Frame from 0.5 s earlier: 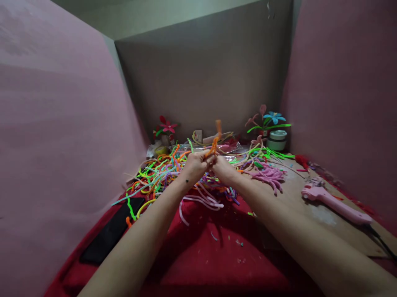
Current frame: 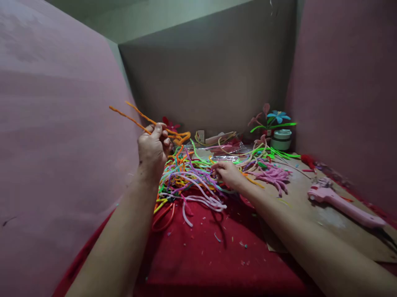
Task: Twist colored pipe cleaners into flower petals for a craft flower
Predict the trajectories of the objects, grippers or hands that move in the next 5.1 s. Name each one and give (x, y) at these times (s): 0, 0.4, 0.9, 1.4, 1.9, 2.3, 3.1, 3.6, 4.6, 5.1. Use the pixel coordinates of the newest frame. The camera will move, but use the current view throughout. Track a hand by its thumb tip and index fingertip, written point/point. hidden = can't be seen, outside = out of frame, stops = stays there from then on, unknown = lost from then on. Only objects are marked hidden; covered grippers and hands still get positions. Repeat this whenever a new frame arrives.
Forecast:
bunch of orange pipe cleaners: (158, 132) (165, 146) (170, 162) (156, 164) (134, 163) (157, 163) (230, 190) (224, 195) (191, 176) (179, 170)
left hand: (163, 125)/(164, 127) (167, 139)/(167, 142) (167, 151)/(170, 156) (155, 151)/(156, 158) (129, 150)/(134, 158) (163, 154)/(165, 161) (160, 151)/(161, 152) (155, 151)/(155, 152) (165, 162)/(167, 165) (175, 155)/(175, 152)
right hand: (217, 170)/(211, 170) (236, 161)/(231, 159) (222, 174)/(219, 172) (203, 175)/(202, 178) (207, 169)/(207, 172) (191, 166)/(189, 161) (228, 163)/(233, 166) (216, 177)/(213, 178) unknown

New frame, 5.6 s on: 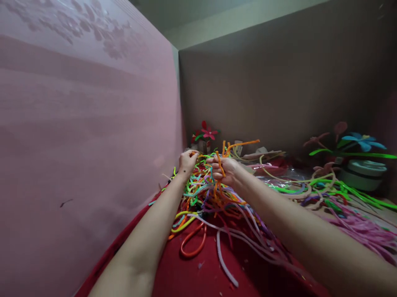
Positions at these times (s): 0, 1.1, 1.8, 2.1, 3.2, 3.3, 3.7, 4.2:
bunch of orange pipe cleaners: (220, 172) (224, 167) (228, 150) (250, 128) (281, 177) (280, 192) (285, 236) (302, 247)
left hand: (199, 154)/(200, 153) (213, 160)/(210, 154) (220, 157)/(217, 156) (215, 154)/(213, 151) (237, 179)/(237, 182) (238, 186)/(235, 183) (277, 241)/(276, 247) (261, 227)/(267, 231)
right hand: (214, 157)/(210, 159) (218, 158)/(216, 156) (218, 146)/(222, 142) (236, 123)/(233, 124) (271, 151)/(274, 148) (267, 162)/(270, 158) (260, 196)/(271, 194) (279, 205)/(283, 201)

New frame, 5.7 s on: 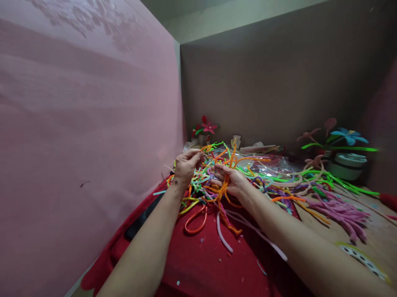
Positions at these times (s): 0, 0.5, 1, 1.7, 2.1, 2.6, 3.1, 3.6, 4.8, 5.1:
bunch of orange pipe cleaners: (226, 180) (244, 182) (268, 214) (282, 198) (280, 186) (283, 187) (357, 174) (341, 191) (322, 194) (320, 194)
left hand: (204, 152)/(204, 154) (228, 162)/(231, 176) (214, 163)/(217, 164) (281, 214)/(275, 226) (267, 202)/(262, 213) (270, 206)/(262, 216) (254, 215)/(263, 205) (245, 205)/(254, 196) (272, 199)/(276, 200) (274, 200)/(275, 205)
right hand: (221, 168)/(217, 165) (233, 171)/(234, 172) (248, 188)/(246, 195) (295, 165)/(301, 166) (304, 157)/(310, 163) (280, 171)/(287, 177) (346, 160)/(371, 162) (333, 174)/(356, 179) (312, 178)/(322, 182) (312, 181)/(319, 182)

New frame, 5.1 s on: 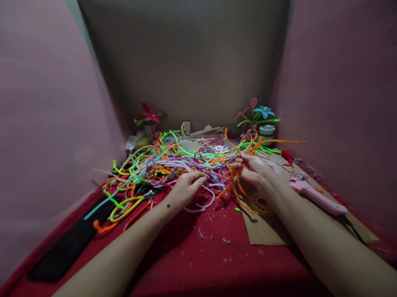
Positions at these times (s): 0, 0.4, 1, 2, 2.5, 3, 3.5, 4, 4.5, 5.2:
bunch of orange pipe cleaners: (243, 163) (232, 170) (217, 181) (171, 156) (201, 155) (201, 155) (195, 162) (192, 164) (101, 147) (101, 153)
yellow-orange pipe cleaner: hidden hidden hidden (226, 165) (229, 161) (266, 130) (212, 162) (207, 163) (222, 146) (155, 170)
left hand: (208, 179)/(211, 182) (212, 173)/(220, 183) (222, 189)/(220, 195) (174, 164)/(172, 172) (209, 160)/(209, 159) (207, 161)/(205, 161) (203, 160)/(206, 163) (201, 162)/(194, 169) (112, 144)/(114, 143) (113, 145)/(121, 148)
right hand: (238, 154)/(241, 154) (230, 157)/(231, 155) (213, 168)/(208, 176) (234, 167)/(234, 168) (240, 165)/(237, 168) (311, 143)/(301, 137) (223, 184)/(219, 180) (217, 185)/(216, 181) (227, 169)/(234, 165) (161, 161)/(157, 160)

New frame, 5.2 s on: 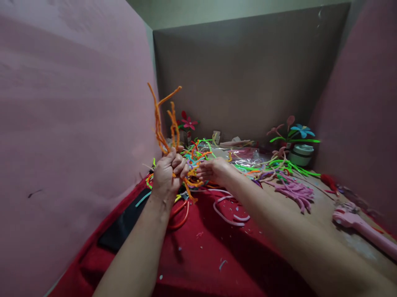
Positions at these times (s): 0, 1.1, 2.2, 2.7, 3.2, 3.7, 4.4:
bunch of orange pipe cleaners: (169, 152) (225, 178) (225, 196) stops
long orange pipe cleaner: hidden (245, 173) (245, 168) (239, 171) (250, 178) (302, 256) (297, 257)
left hand: (176, 146)/(181, 149) (219, 186)/(217, 188) (218, 165)/(219, 166) (206, 161)/(214, 160) (208, 157)/(215, 158) (244, 181)/(247, 181) (238, 180)/(235, 192)
right hand: (202, 165)/(200, 163) (259, 174)/(254, 184) (273, 164)/(267, 171) (285, 162)/(284, 176) (297, 158)/(300, 170) (240, 188)/(239, 193) (241, 187)/(242, 194)

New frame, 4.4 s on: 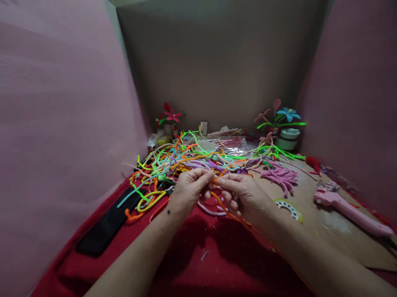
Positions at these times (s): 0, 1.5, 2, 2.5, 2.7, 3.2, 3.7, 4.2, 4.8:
long orange pipe cleaner: (270, 244) (249, 244) (248, 248) (248, 252) (248, 254) (245, 265) (243, 267) (239, 267) (236, 253)
red and yellow handled scissors: (158, 203) (163, 202) (159, 202) (142, 200) (173, 215) (190, 217) (191, 221) (192, 223) (153, 204)
left hand: (215, 172)/(213, 184) (162, 206)/(162, 201) (152, 207)/(151, 204) (138, 217)/(139, 194) (175, 224)/(178, 201) (186, 221)/(201, 199) (189, 225)/(203, 203) (191, 231)/(201, 210) (159, 207)/(158, 203)
right hand: (218, 179)/(220, 186) (211, 188)/(217, 195) (211, 191)/(212, 192) (213, 187)/(215, 185) (215, 189)/(217, 187) (216, 195)/(219, 198) (217, 200)/(218, 198) (213, 200)/(219, 200) (215, 187)/(219, 190)

